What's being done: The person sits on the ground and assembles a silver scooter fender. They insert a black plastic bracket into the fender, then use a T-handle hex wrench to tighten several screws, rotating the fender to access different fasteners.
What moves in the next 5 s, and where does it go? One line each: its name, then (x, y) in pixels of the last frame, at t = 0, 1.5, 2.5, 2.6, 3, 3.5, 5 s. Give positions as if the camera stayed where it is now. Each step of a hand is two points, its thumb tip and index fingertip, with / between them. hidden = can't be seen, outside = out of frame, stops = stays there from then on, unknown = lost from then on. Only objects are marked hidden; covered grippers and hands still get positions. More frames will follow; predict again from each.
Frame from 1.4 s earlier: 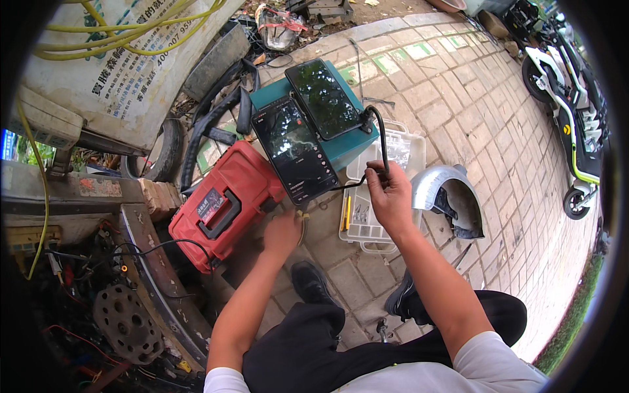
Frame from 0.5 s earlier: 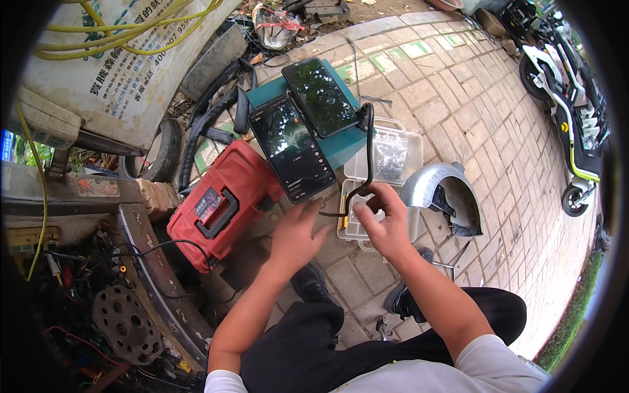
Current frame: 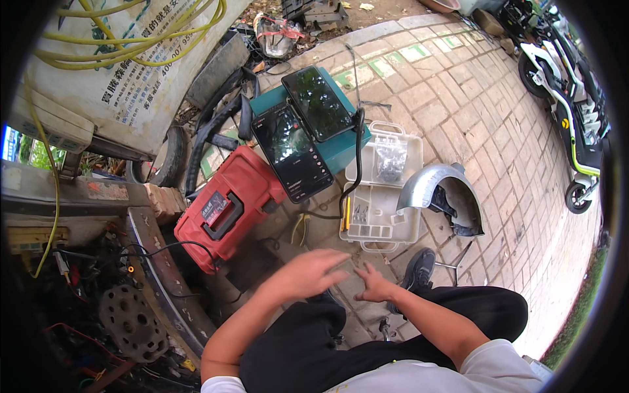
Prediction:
left hand: (344, 278)/(346, 256) (388, 351)/(392, 322) (385, 346)/(388, 315) (387, 344)/(389, 312) (391, 353)/(393, 327) (379, 362)/(379, 337) (391, 342)/(384, 315)
right hand: (353, 284)/(358, 270) (440, 270)/(437, 247) (436, 271)/(429, 247) (435, 270)/(429, 245) (437, 299)/(430, 271) (448, 302)/(445, 273) (468, 223)/(487, 213)

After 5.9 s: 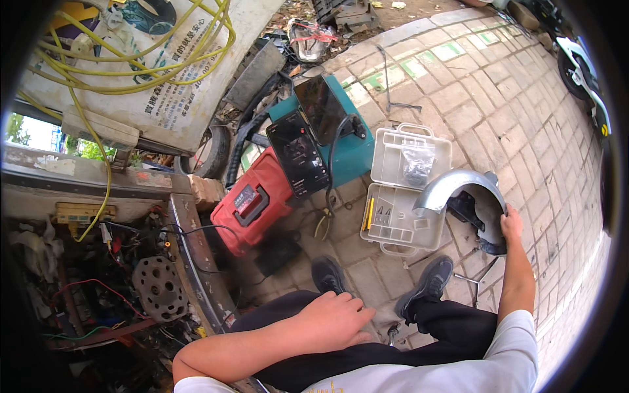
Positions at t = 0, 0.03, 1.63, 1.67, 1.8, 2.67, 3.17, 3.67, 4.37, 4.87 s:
silver scooter fender: (462, 179) (463, 179) (424, 232) (423, 232) (421, 242) (419, 272) (469, 257) (437, 256) (435, 266) (439, 272)
black plastic bracket: (464, 209) (465, 210) (413, 273) (412, 273) (406, 277) (401, 304) (408, 325) (396, 329) (395, 319) (399, 320)
left hand: (366, 337)/(363, 317) (366, 338)/(363, 317) (448, 278)/(449, 269) (448, 280)/(448, 272) (445, 287)/(443, 283) (449, 295)/(452, 290) (470, 276)/(462, 242) (442, 266)/(438, 243) (429, 252)/(432, 245) (411, 286)/(422, 268)
right hand: (505, 215)/(507, 203) (505, 216)/(508, 204) (486, 255)/(490, 250) (485, 256)/(489, 251) (478, 257)/(483, 254) (485, 228)/(496, 238) (500, 270)/(513, 227) (461, 289)/(493, 234) (479, 274)/(481, 247) (477, 280)/(475, 265)

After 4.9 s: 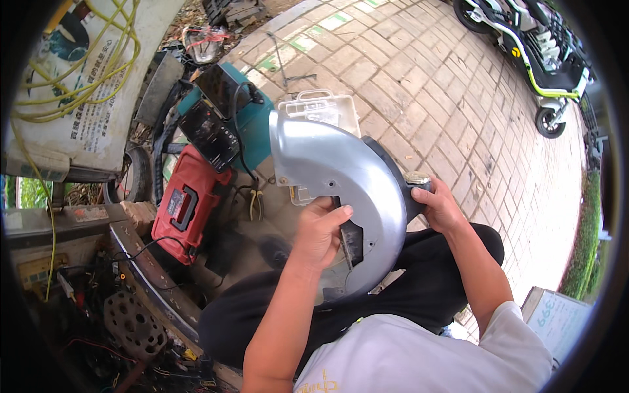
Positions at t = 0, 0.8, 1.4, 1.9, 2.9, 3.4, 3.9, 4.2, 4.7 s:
silver scooter fender: (369, 187) (378, 187) (380, 184) (384, 175) (377, 183) (377, 183) (357, 187) (347, 186) (332, 185)
black plastic bracket: (351, 241) (354, 238) (356, 236) (358, 237) (355, 237) (355, 237) (339, 234) (326, 233) (333, 231)
left hand: (349, 210)/(353, 193) (345, 200)/(345, 186) (348, 195)/(350, 187) (345, 193)/(351, 188) (351, 190)/(350, 188) (353, 193)/(349, 186) (330, 189)/(325, 179) (316, 189)/(309, 183) (323, 198)/(317, 191)
right hand: (413, 189)/(406, 181) (420, 189)/(410, 178) (424, 187)/(412, 177) (431, 183)/(413, 178) (422, 187)/(411, 176) (421, 187)/(410, 174) (412, 169)/(405, 159) (434, 149)/(434, 152) (398, 167)/(398, 165)

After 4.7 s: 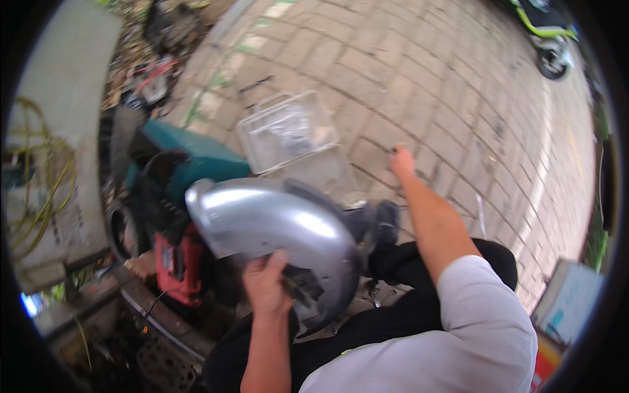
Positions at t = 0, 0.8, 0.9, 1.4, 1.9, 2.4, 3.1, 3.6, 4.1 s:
silver scooter fender: (295, 231) (318, 203) (322, 214) (301, 218) (301, 210) (309, 208) (315, 206) stops
black plastic bracket: (303, 285) (328, 272) (327, 279) (319, 296) (327, 292) (337, 286) (341, 287) stops
small metal screw: hidden (394, 123) (373, 154) (292, 258) hidden hidden (314, 237) stops
left hand: (285, 251)/(279, 240) (317, 232)/(317, 218) (316, 238)/(315, 223) (305, 252)/(302, 239) (313, 246)/(316, 237) (325, 240)/(332, 240) (336, 245)/(336, 235) (338, 246)/(338, 237) (341, 243)/(340, 235)
right hand: (393, 154)/(393, 151) (387, 111)/(391, 109) (372, 159)/(375, 150) (302, 264)/(297, 253) (310, 254)/(299, 246) (316, 248)/(312, 243) (320, 246)/(322, 239) stops

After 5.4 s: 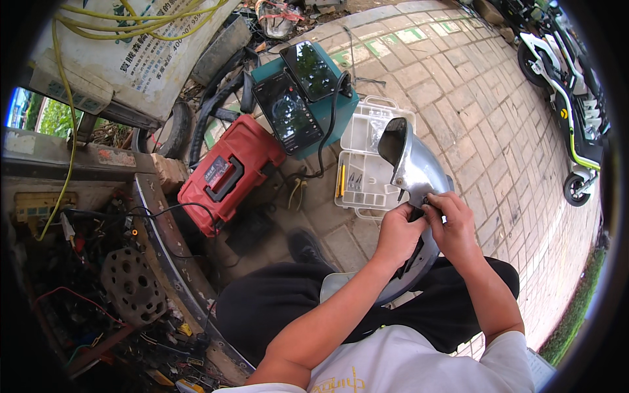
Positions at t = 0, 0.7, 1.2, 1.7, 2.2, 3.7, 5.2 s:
silver scooter fender: (424, 179) (421, 176) (421, 176) (424, 176) (424, 177) (411, 183) (426, 174)
black plastic bracket: (414, 253) (413, 253) (413, 252) (411, 254) (411, 253) (398, 237) (410, 233)
three-armed T-handle wrench: hidden hidden hidden hidden hidden (447, 246) (488, 246)
small metal screw: (426, 200) (424, 200) (423, 200) (424, 201) (423, 201) (401, 196) (419, 187)
left hand: (429, 216)/(428, 210) (428, 215)/(426, 212) (429, 215)/(427, 210) (428, 217)/(426, 211) (427, 217)/(426, 209) (409, 211)/(407, 203) (424, 203)/(424, 198)
right hand: (427, 208)/(430, 198) (425, 207)/(429, 195) (425, 209)/(429, 198) (425, 210)/(430, 199) (434, 211)/(435, 195) (450, 252)/(451, 259) (483, 250)/(482, 230)

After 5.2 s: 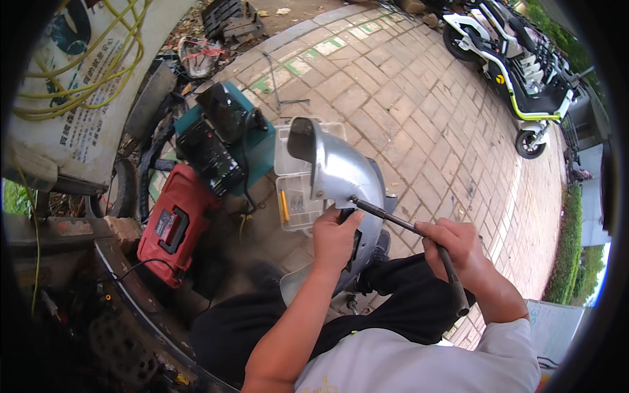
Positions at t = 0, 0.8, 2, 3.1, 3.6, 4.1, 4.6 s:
black plastic bracket: (354, 244) (348, 213) (364, 249) (361, 246) (347, 208) (362, 245) (356, 250)
three-armed T-handle wrench: (432, 238) (430, 213) (414, 199) (408, 207) (406, 214) (393, 216) (412, 214)
right hand: (429, 243)/(421, 226) (434, 194)/(405, 203) (401, 200)/(411, 180) (409, 215)/(427, 166) (400, 215)/(404, 212) (390, 249)/(400, 209) (412, 240)/(408, 220)

